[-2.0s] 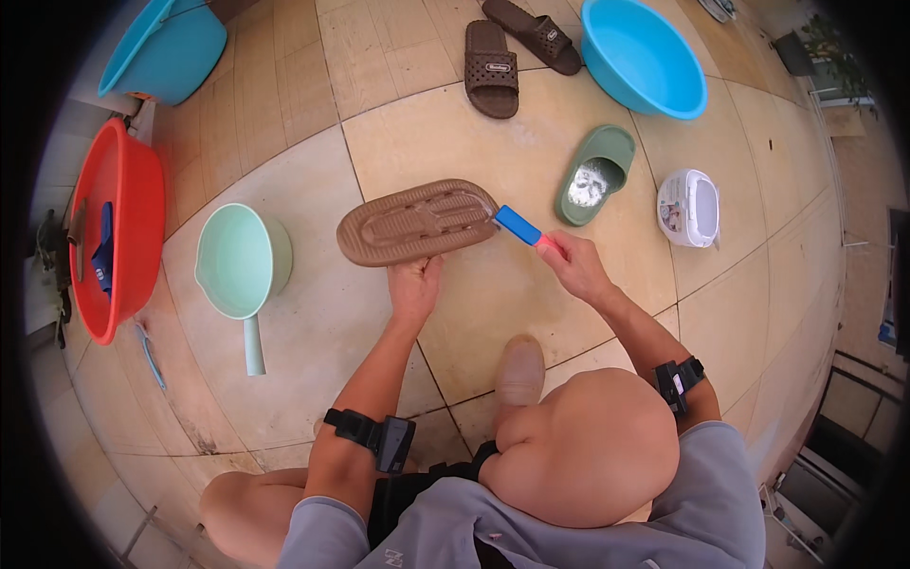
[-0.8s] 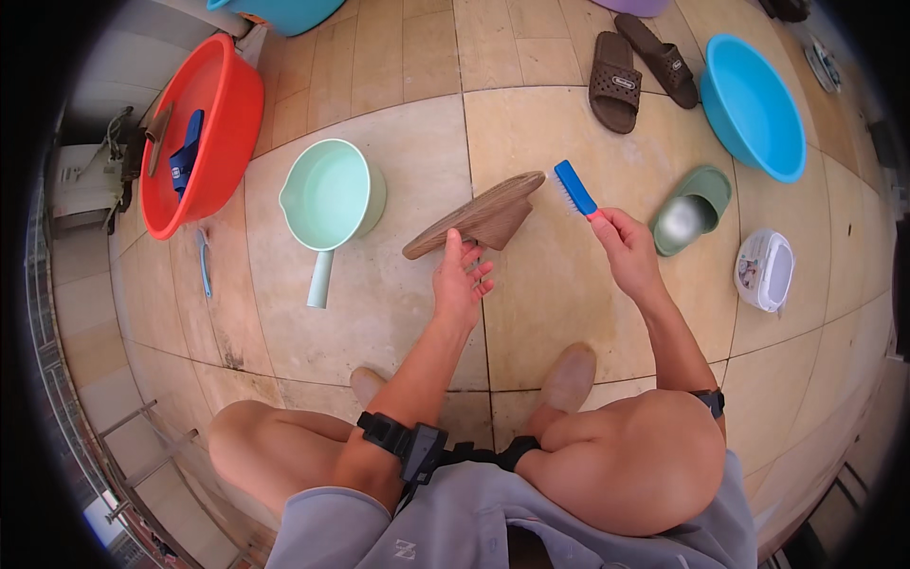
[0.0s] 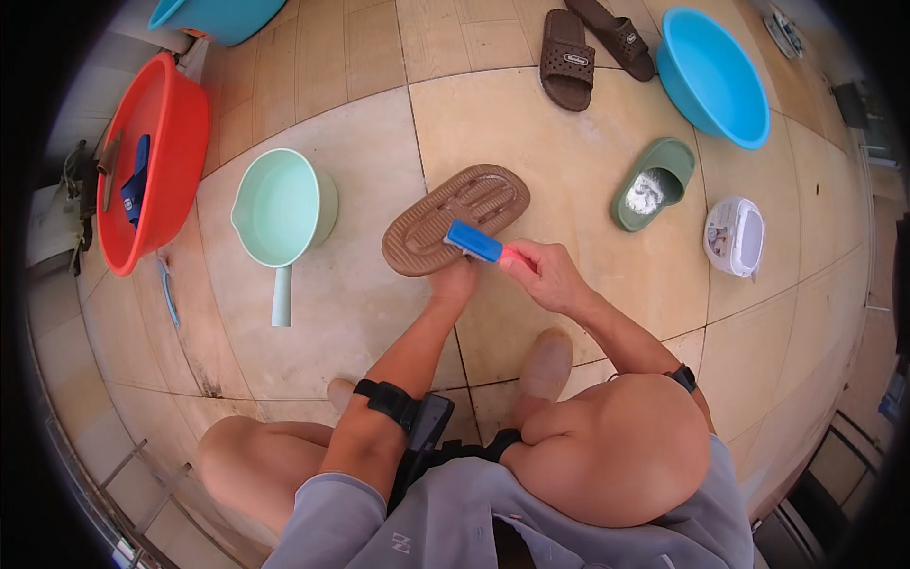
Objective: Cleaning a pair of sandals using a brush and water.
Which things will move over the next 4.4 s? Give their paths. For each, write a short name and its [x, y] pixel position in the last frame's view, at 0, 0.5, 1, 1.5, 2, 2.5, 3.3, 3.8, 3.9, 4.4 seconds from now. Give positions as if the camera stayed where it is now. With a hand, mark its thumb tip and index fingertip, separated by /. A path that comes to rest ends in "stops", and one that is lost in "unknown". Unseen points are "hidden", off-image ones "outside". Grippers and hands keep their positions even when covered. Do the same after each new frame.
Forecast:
light brown slide sandal: [455, 218] [492, 194] [486, 218] [472, 215] stops
blue scrub brush with pink handle: [498, 253] [616, 207] [642, 213] [510, 181] [525, 158] [536, 169] [529, 167] [502, 201] [525, 166] [540, 169]
left hand: [476, 242]/[470, 224] [499, 245]/[500, 231] [455, 199]/[457, 197] [451, 195]/[457, 205] [441, 197]/[445, 207] stops
right hand: [528, 243]/[530, 244] [623, 216]/[622, 217] [649, 217]/[639, 226] [525, 170]/[530, 178] [516, 175]/[527, 182] [539, 179]/[543, 192] [518, 193]/[528, 194] [517, 192]/[530, 195] [528, 180]/[541, 183] [543, 167]/[554, 170]

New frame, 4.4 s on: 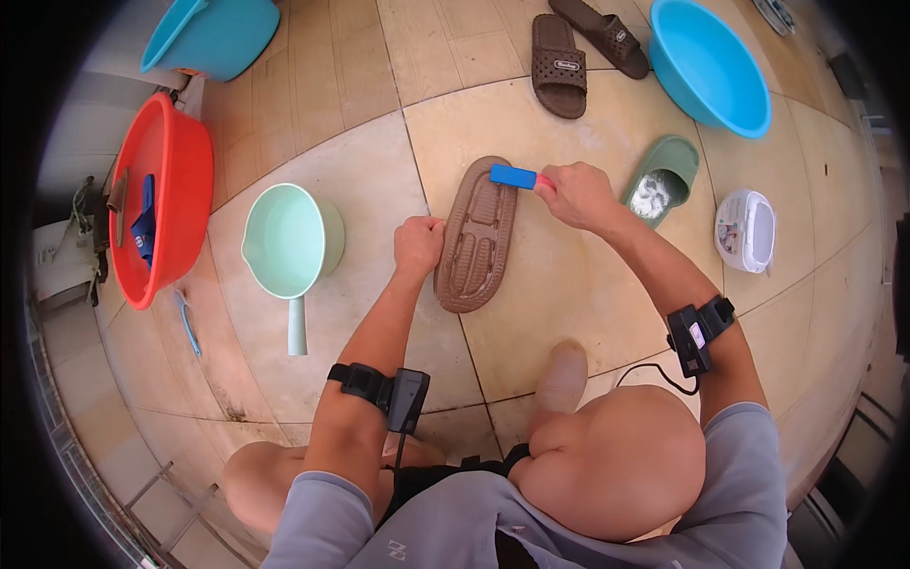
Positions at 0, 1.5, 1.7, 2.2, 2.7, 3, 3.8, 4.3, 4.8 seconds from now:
blue scrub brush with pink handle: [535, 181] [513, 178] [517, 163] [538, 201] [526, 182] [523, 175] [518, 201] [520, 288] [523, 233]
right hand: [537, 178]/[549, 180] [502, 202]/[517, 202] [497, 191]/[512, 194] [542, 192]/[548, 204] [541, 242]/[542, 249] [539, 206]/[541, 222] [525, 197]/[539, 199] [525, 275]/[531, 280] [526, 279]/[535, 281]

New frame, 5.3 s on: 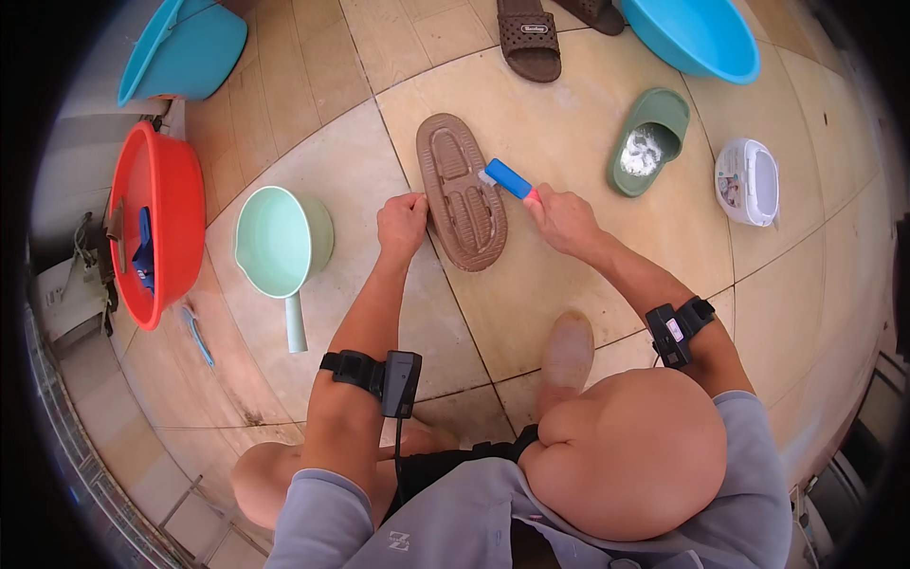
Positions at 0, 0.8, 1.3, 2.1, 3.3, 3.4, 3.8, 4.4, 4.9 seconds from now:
light brown slide sandal: [461, 192] [455, 218] [463, 216] [460, 208] [450, 210] [455, 206] [458, 209] [463, 218] [461, 185]
blue scrub brush with pink handle: [526, 192] [469, 203] [454, 181] [486, 212] [529, 199] [551, 243] [567, 183] [518, 132] [579, 161]
left hand: [419, 196]/[421, 199] [459, 242]/[456, 242] [462, 244]/[458, 242] [466, 242]/[462, 238] [455, 240]/[450, 240] [454, 235]/[448, 236] [474, 207]/[462, 230] [488, 208]/[471, 220] [273, 213]/[275, 214]
right hand: [523, 204]/[536, 203] [478, 200]/[498, 199] [457, 199]/[479, 196] [478, 213]/[499, 206] [529, 206]/[545, 213] [539, 235]/[554, 241] [559, 190]/[577, 202] [520, 140]/[542, 148] [581, 157]/[581, 178]

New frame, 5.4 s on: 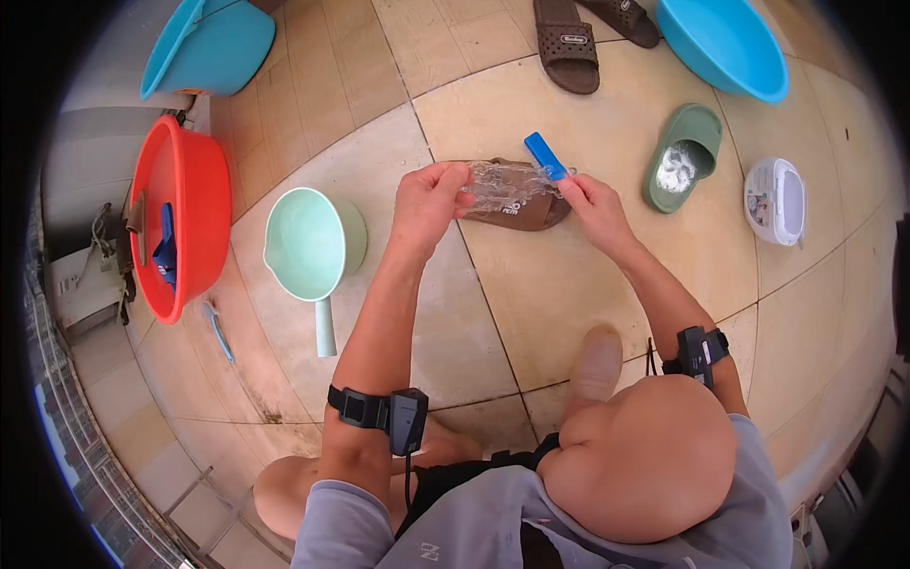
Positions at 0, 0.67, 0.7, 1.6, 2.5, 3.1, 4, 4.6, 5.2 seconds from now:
light brown slide sandal: [502, 195] [505, 193] [491, 193] [495, 195] [493, 198] [498, 224] [519, 232] [511, 227] [519, 222]
blue scrub brush with pink handle: [559, 174] [585, 190] [557, 191] [569, 216] [594, 203] [565, 228] [573, 246] [601, 249] [525, 201]
left hand: [462, 166]/[471, 179] [513, 193]/[490, 183] [508, 192]/[485, 183] [513, 195]/[488, 197] [508, 202]/[481, 201] [505, 210]/[503, 232] [511, 218]/[486, 178] [496, 211]/[460, 183] [500, 216]/[480, 188]
right hand: [574, 182]/[577, 195] [585, 189]/[600, 190] [587, 191]/[601, 192] [574, 215]/[584, 225] [593, 196]/[600, 217] [568, 207]/[569, 234] [571, 231]/[570, 259] [600, 245]/[611, 255] [578, 235]/[591, 239]

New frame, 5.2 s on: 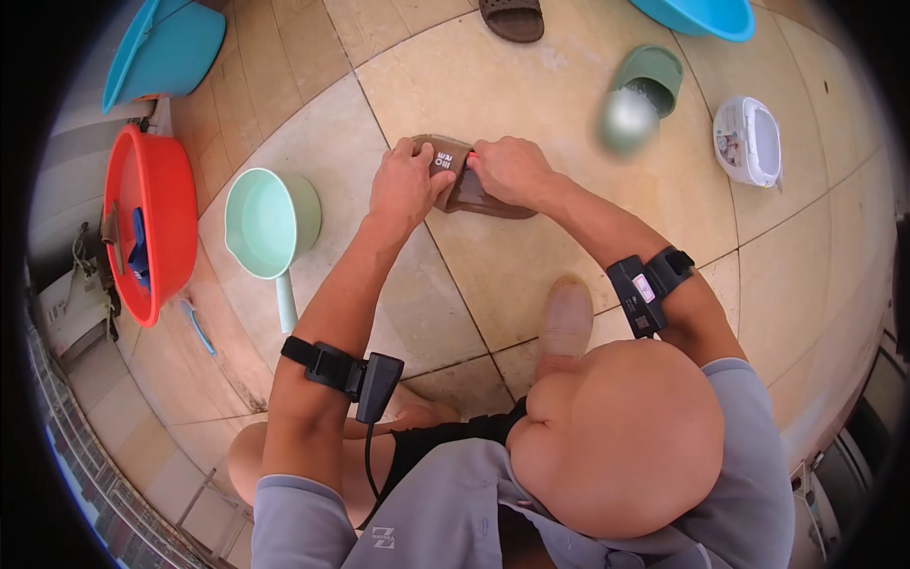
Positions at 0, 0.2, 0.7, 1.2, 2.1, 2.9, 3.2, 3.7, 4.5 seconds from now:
light brown slide sandal: [466, 179] [465, 181] [485, 180] [481, 190] [490, 186] [465, 182] [468, 182] [465, 184] [379, 180]
blue scrub brush with pink handle: [472, 158] [528, 181] [503, 205] [584, 212] [589, 207] [530, 132] [524, 122] [524, 167] [427, 103]
left hand: [447, 175]/[425, 149] [448, 173]/[423, 152] [464, 173]/[450, 147] [480, 186]/[447, 160] [479, 190]/[454, 163] [450, 231]/[455, 205] [457, 228]/[459, 200] [461, 225]/[449, 209] [332, 169]/[322, 163]
right hand: [529, 186]/[544, 191] [537, 183]/[553, 192] [532, 203]/[543, 212] [585, 222]/[597, 222] [591, 209]/[596, 216] [532, 136]/[546, 155] [521, 123]/[542, 131] [525, 163]/[526, 197] [442, 104]/[468, 115]

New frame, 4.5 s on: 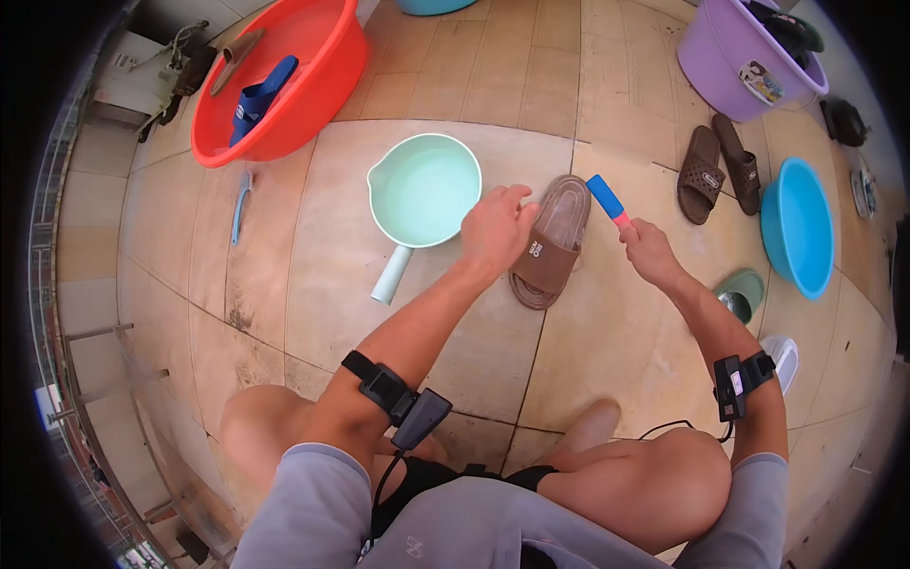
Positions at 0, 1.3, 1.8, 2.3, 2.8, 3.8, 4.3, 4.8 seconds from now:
light brown slide sandal: [552, 242] [552, 242] [595, 171] [275, 211] [314, 209] [290, 186] [288, 201] [259, 211]
blue scrub brush with pink handle: [619, 215] [609, 187] [664, 263] [664, 277] [664, 277] hidden hidden hidden
mint green water ladle: [425, 193] [425, 193] [425, 193] [429, 188] [351, 164] [311, 110] [253, 108] [277, 114]
left hand: [526, 203]/[516, 189] [542, 200]/[537, 203] [597, 193]/[580, 177] [281, 192]/[280, 204] [320, 202]/[312, 202] [267, 190]/[269, 200] [268, 209]/[265, 215] [234, 211]/[245, 204]
right hand: [623, 221]/[629, 241] [608, 212]/[608, 204] [660, 266]/[667, 252] [391, 265]/[398, 272] [391, 236]/[400, 236] [343, 168]/[360, 173] [268, 161]/[287, 166] [297, 166]/[315, 173]

